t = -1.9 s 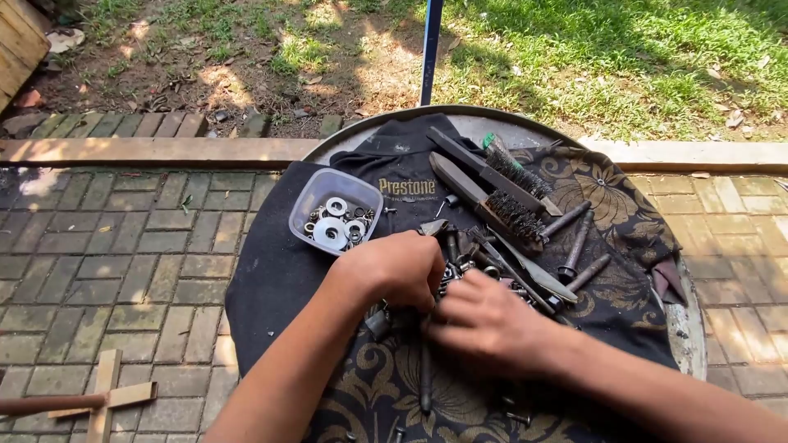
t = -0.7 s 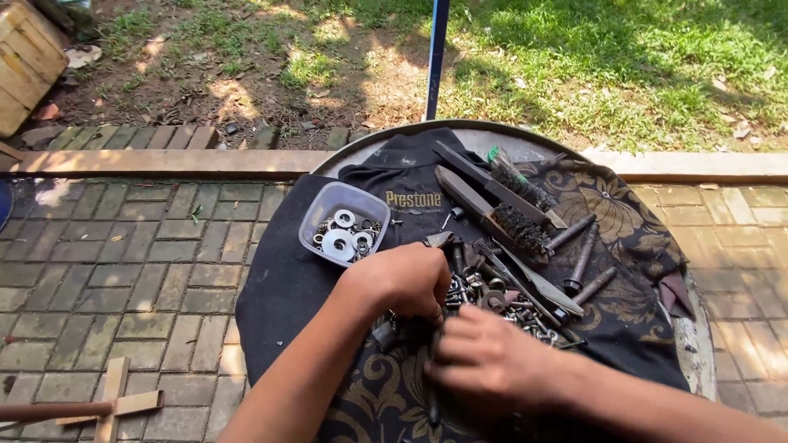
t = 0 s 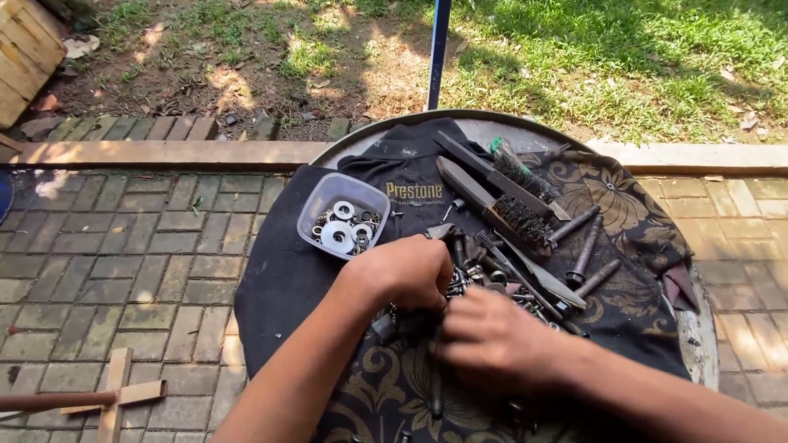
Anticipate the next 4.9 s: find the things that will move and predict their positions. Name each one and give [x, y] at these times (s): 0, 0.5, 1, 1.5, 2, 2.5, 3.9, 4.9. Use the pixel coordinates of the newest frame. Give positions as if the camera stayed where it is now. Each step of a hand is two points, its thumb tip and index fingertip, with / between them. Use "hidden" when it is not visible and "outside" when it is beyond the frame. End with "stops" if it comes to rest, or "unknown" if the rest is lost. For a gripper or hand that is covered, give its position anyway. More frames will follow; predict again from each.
right hand: [446, 361]/[436, 350] [437, 378]/[433, 369] [439, 358]/[441, 351] [447, 344]/[442, 337] [445, 346]/[435, 337] [436, 373]/[432, 364] [438, 371]/[426, 364] [451, 334]/[437, 326]

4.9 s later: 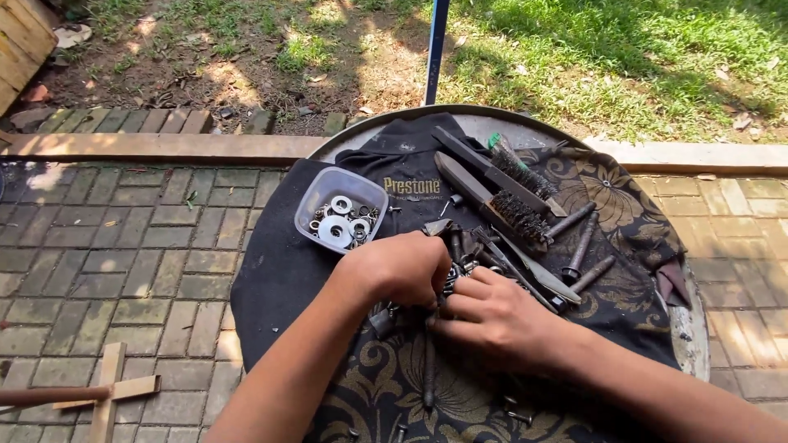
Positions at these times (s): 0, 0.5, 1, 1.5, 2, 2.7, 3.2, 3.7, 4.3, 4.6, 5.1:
left hand: [420, 297]/[429, 302] [419, 298]/[430, 302] [419, 297]/[430, 300] [433, 308]/[436, 299] [422, 304]/[429, 302] [421, 304]/[429, 301] [420, 301]/[431, 299] [423, 306]/[430, 301] [418, 296]/[430, 301] [431, 306]/[436, 297] [423, 307]/[430, 300]
right hand: [447, 329]/[433, 321] [443, 349]/[426, 338] [435, 361]/[426, 350] [448, 336]/[442, 327] [437, 369]/[423, 356] [436, 354]/[422, 344] [439, 330]/[431, 322] [428, 376]/[428, 371] [442, 331]/[432, 321] [444, 330]/[433, 323] [437, 377]/[426, 365]

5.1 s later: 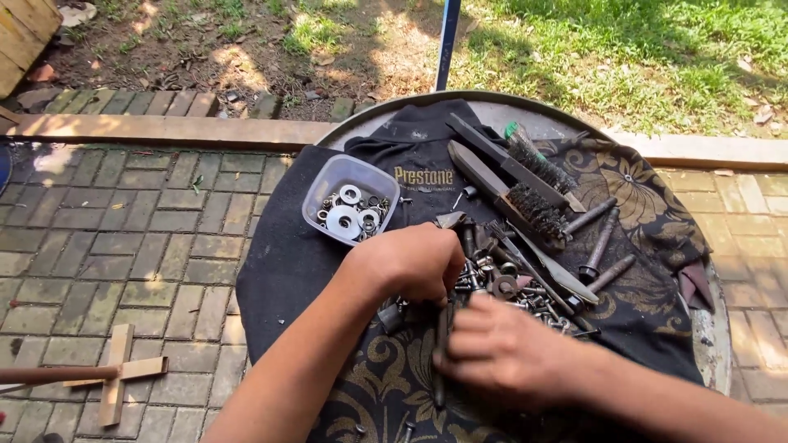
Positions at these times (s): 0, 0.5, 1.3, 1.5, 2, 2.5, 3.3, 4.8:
right hand: [449, 377]/[436, 363] [449, 395]/[438, 386] [451, 393]/[437, 382] [451, 373]/[438, 362] [449, 409]/[437, 397] [460, 354]/[445, 345] [468, 319]/[458, 312] [444, 343]/[442, 333]

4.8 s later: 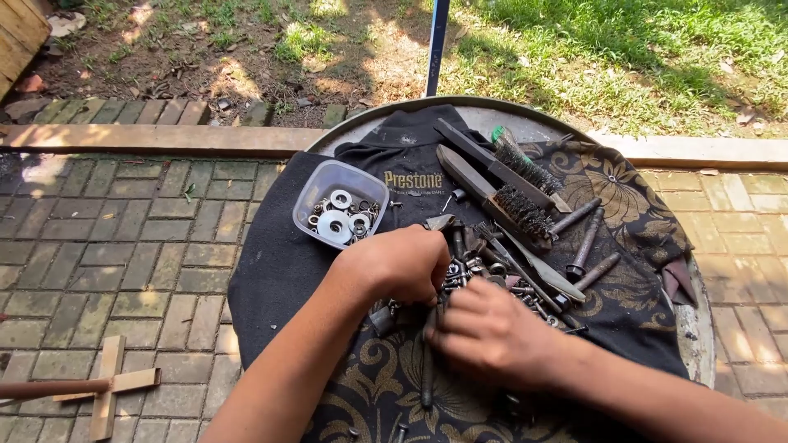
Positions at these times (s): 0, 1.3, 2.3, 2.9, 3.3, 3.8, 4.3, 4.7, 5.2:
right hand: [435, 342]/[433, 333] [439, 341]/[435, 332] [443, 330]/[433, 320] [451, 323]/[437, 314] [436, 342]/[429, 332] [438, 341]/[425, 333] [434, 368]/[421, 360] [438, 361]/[420, 347] [435, 353]/[427, 342]

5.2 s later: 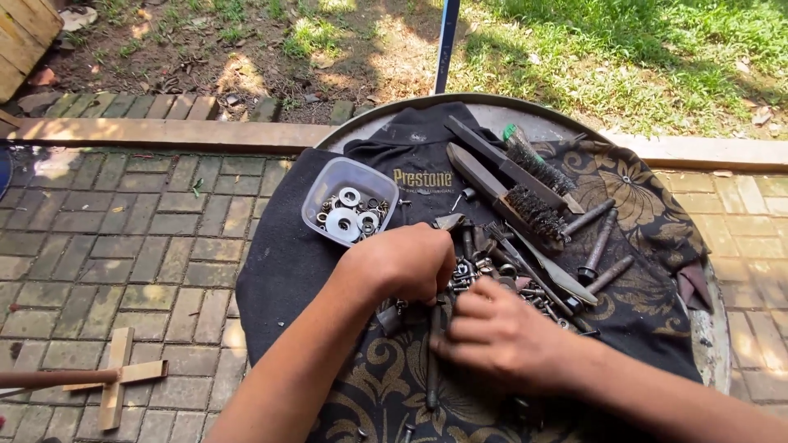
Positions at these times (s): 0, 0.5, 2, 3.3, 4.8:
right hand: [443, 354]/[435, 343] [458, 334]/[437, 320] [444, 374]/[429, 365] [450, 361]/[431, 349] [447, 359]/[431, 347]

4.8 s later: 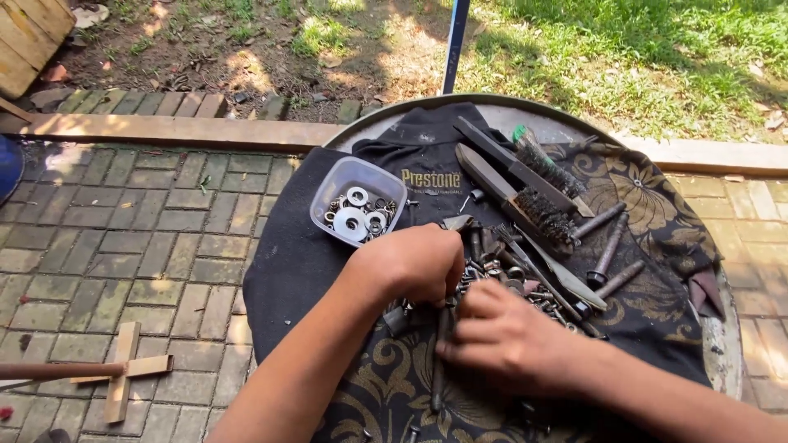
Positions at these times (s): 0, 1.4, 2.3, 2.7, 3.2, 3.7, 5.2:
small piece of sandpaper: hidden hidden hidden [486, 326] [498, 335] [535, 318] [456, 317]
right hand: [454, 361]/[438, 349] [466, 314]/[443, 312] [464, 330]/[450, 329] [478, 329]/[474, 327] [498, 326]/[510, 336] [540, 318]/[536, 315] [460, 314]/[463, 315]

